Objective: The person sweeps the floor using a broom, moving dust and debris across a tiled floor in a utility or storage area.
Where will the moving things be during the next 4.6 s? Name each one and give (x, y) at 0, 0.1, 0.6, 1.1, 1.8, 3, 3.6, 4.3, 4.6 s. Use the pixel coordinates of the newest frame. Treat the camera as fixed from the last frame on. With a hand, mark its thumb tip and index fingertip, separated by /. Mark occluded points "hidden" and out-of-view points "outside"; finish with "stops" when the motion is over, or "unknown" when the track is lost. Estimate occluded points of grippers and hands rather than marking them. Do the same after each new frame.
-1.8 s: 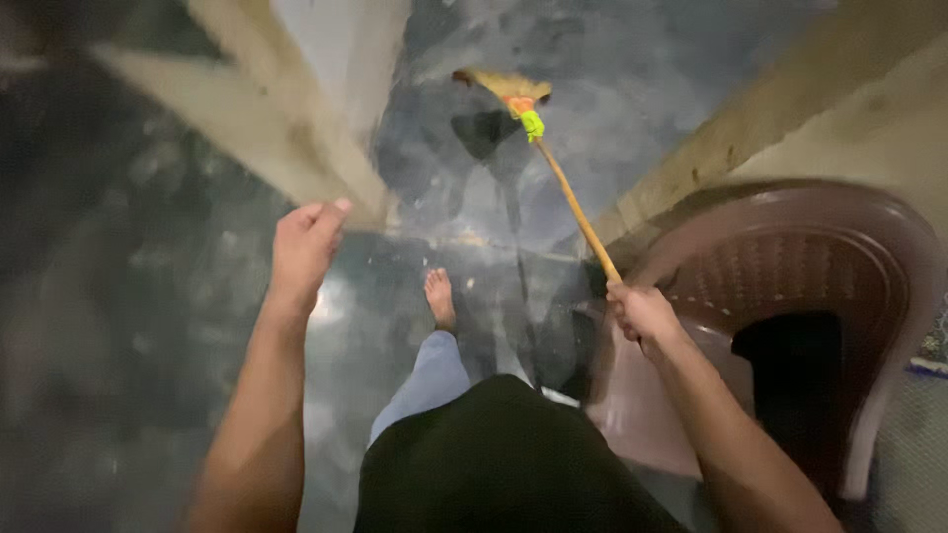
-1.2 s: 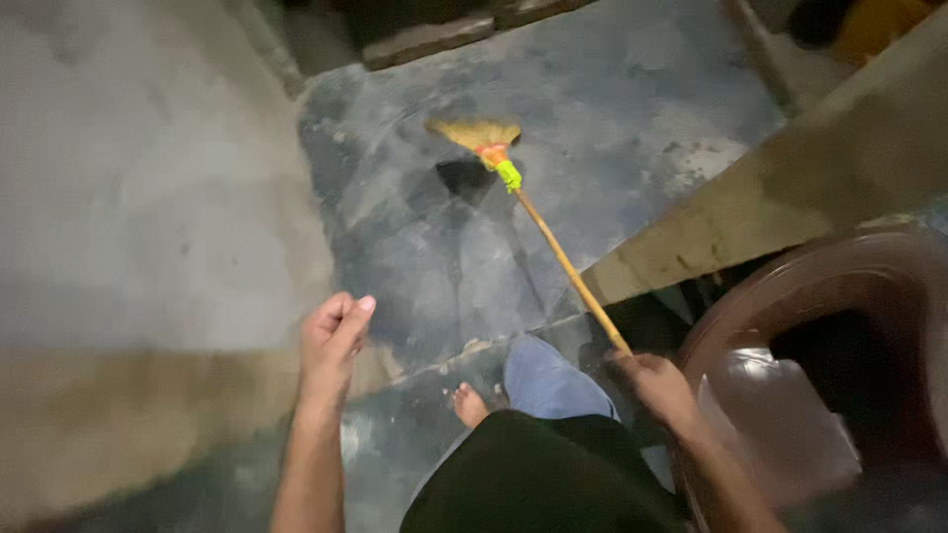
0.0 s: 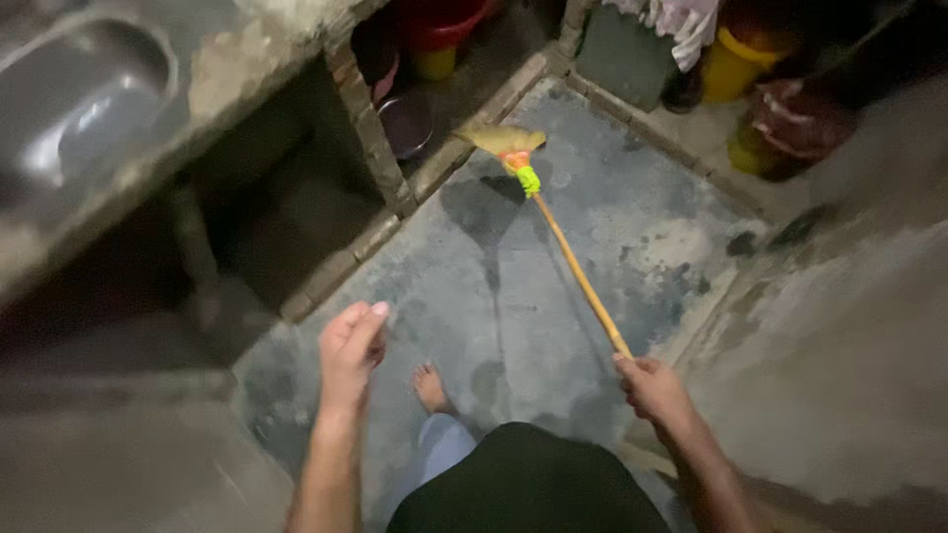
straw broom with wooden handle and neon green collar: (560, 237) (552, 221) (548, 175) (573, 85) (577, 41) (587, 214) (572, 76) (582, 186) (567, 68)
left hand: (378, 311)/(367, 343) (370, 257)/(358, 286) (377, 95)/(356, 114) outside/(430, 4) outside outside outside outside outside
right hand: (617, 360)/(619, 375) (609, 344)/(604, 355) (562, 280)/(563, 293) (588, 167)/(593, 179) (580, 112)/(586, 123) (497, 235)/(484, 259) (537, 136)/(537, 154) (481, 210)/(466, 231) (521, 129)/(524, 143)

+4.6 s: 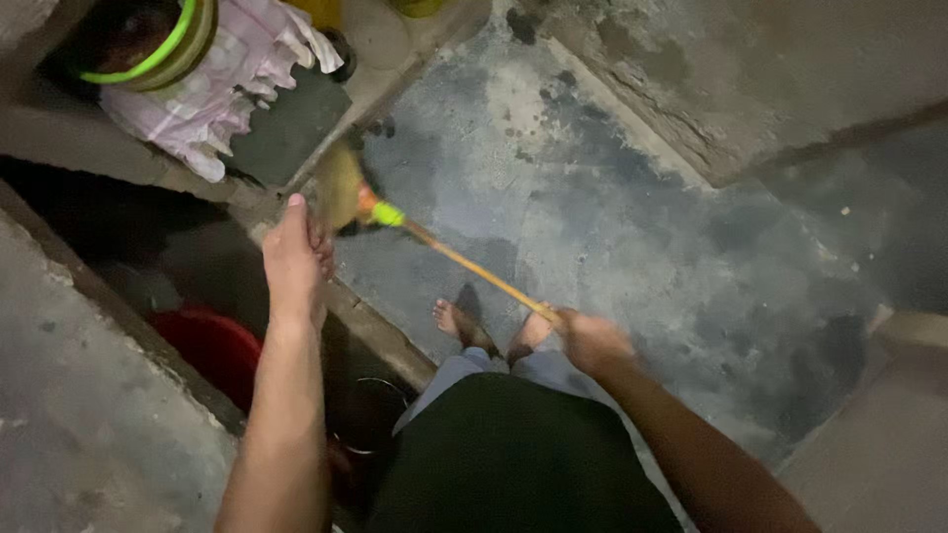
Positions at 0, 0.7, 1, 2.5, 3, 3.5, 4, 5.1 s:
straw broom with wooden handle and neon green collar: (444, 250) (689, 310) (583, 268) (520, 196) (580, 210) (552, 154) (608, 258) (609, 256)
left hand: (292, 198)/(306, 243) (335, 167)/(351, 212) (328, 169)/(346, 213) (252, 176)/(276, 215) (271, 132)/(289, 174) (332, 32)/(336, 77) outside outside
right hand: (560, 328)/(559, 318) (721, 457)/(723, 476) (669, 414)/(673, 413) (593, 282)/(597, 288) (622, 340)/(636, 348) (594, 260)/(603, 269) (576, 382)/(565, 403) (502, 308)/(497, 328)

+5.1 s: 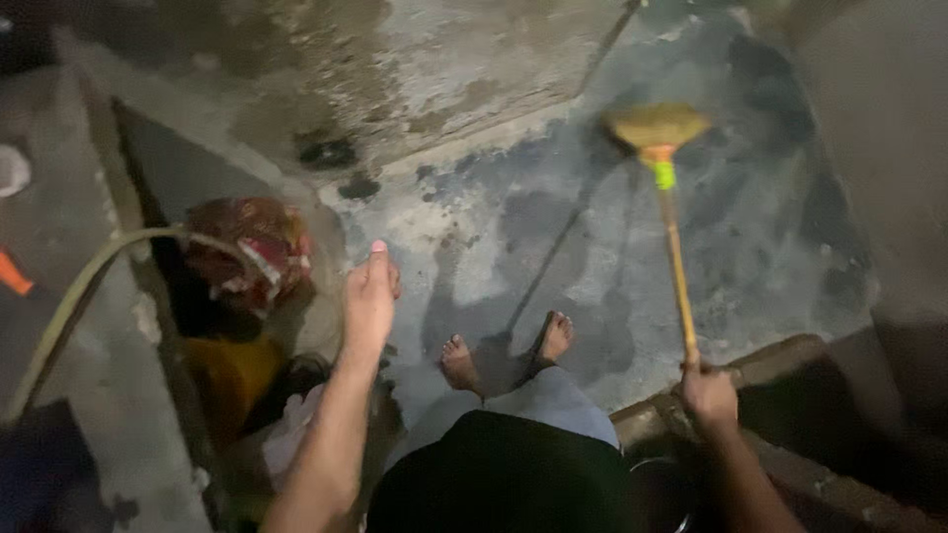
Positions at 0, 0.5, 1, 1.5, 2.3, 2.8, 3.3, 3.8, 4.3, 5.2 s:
straw broom with wooden handle and neon green collar: (674, 244) (555, 262) (780, 234) (604, 246) (758, 309) (541, 338) (780, 344) (650, 307) (667, 330) (643, 221)
left hand: (374, 244)/(382, 288) (446, 217)/(460, 259) (549, 212)/(546, 257) (535, 227)/(542, 272) (491, 294)/(504, 334) (466, 340)/(486, 375) (498, 301)/(516, 339) (521, 289)/(537, 325) (536, 279)/(552, 314) (636, 106)/(633, 148)
right hand: (686, 361)/(692, 370) (656, 346)/(657, 347) (778, 322)/(776, 344) (699, 350)/(692, 338) (790, 419)/(792, 410) (667, 427)/(663, 416) (832, 449)/(847, 471) (758, 437)/(758, 427) (803, 436)/(813, 444) (755, 295)/(748, 298)

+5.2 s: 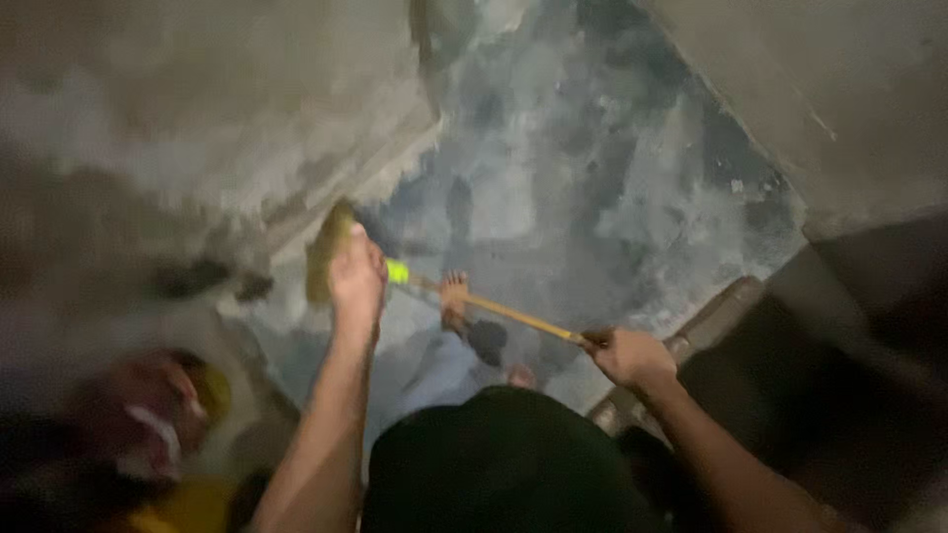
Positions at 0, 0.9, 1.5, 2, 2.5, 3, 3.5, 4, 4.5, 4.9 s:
straw broom with wooden handle and neon green collar: (459, 295) (584, 155) (588, 274) (492, 413) (358, 414) (342, 485) (460, 361) (366, 450) (549, 298) (594, 215)
left hand: (357, 227)/(375, 266) (353, 134)/(359, 178) (577, 124)/(522, 110) (621, 287)/(601, 231) (531, 319)/(522, 275) (506, 384)/(496, 338) (503, 377)/(491, 332) (515, 340)/(506, 297) (664, 177)/(648, 136) (671, 142)/(660, 98)
right hand: (582, 341)/(588, 334) (645, 284)/(660, 287) (520, 414)/(517, 427) (330, 434)/(317, 439) (177, 382)/(184, 375) (262, 415)/(251, 405) (342, 375)/(341, 367) (222, 396)/(223, 392) (469, 268)/(458, 272) (463, 222)/(467, 232)

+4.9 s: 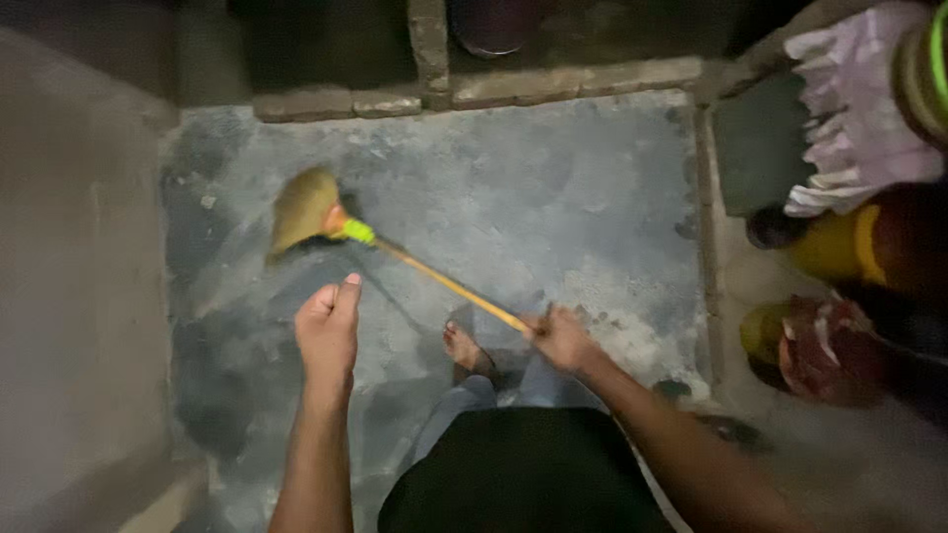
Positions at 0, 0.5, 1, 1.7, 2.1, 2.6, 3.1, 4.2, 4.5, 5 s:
straw broom with wooden handle and neon green collar: (410, 261) (644, 255) (450, 311) (665, 305) (499, 372) (522, 271) (527, 234) (388, 95) (335, 95) outside
left hand: (352, 279)/(337, 323) (416, 264)/(400, 301) (427, 284)/(413, 321) (446, 313)/(433, 351) (428, 302)/(422, 339) (392, 270)/(383, 311) (342, 271)/(344, 308) (222, 267)/(239, 304) (213, 205)/(231, 244) (221, 157)/(235, 197)
right hand: (525, 333)/(521, 322) (654, 355)/(648, 364) (554, 389)/(551, 380) (699, 415)/(694, 404) (609, 435)/(604, 429) (640, 381)/(632, 367) (570, 312)/(566, 310) (451, 156)/(444, 161) (426, 135)/(425, 142) (441, 34)/(447, 48)

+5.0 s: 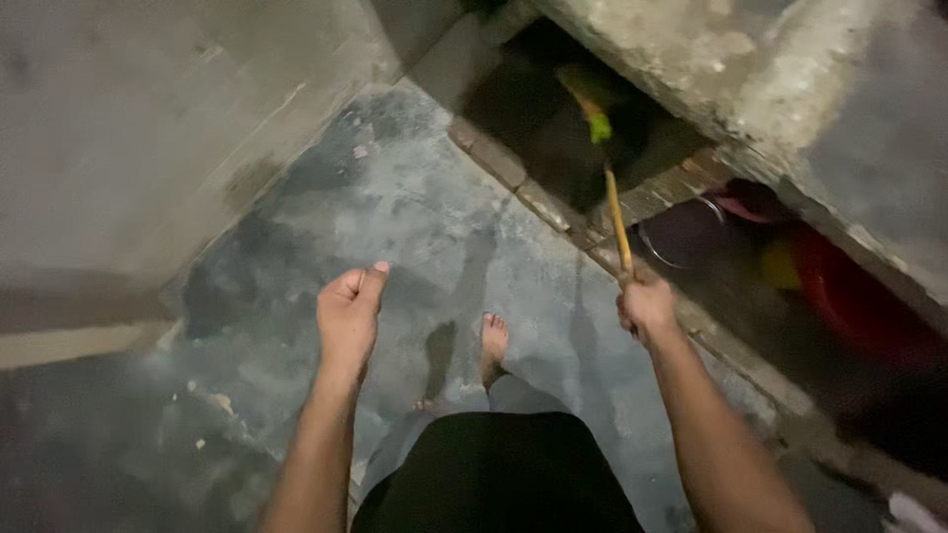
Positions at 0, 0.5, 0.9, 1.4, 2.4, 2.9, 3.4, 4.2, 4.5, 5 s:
straw broom with wooden handle and neon green collar: (610, 181) (450, 236) (559, 171) (505, 198) (517, 243) (407, 235) (573, 165) (527, 121) (510, 119) (455, 148)
left hand: (381, 268)/(362, 308) (358, 276)/(352, 318) (365, 267)/(355, 312) (353, 277)/(347, 319) (272, 305)/(269, 349) (216, 353)/(219, 395) (225, 313)/(229, 356) (257, 242)/(265, 288) (256, 250)/(267, 292) (282, 278)/(295, 317)
right hand: (621, 274)/(615, 283) (538, 311)/(531, 302) (615, 278)/(611, 286) (560, 271)/(553, 276) (581, 327)/(574, 335) (518, 332)/(518, 316) (606, 244)/(608, 248) (608, 222)/(618, 218) (564, 186)/(568, 173) (557, 198)/(551, 193)

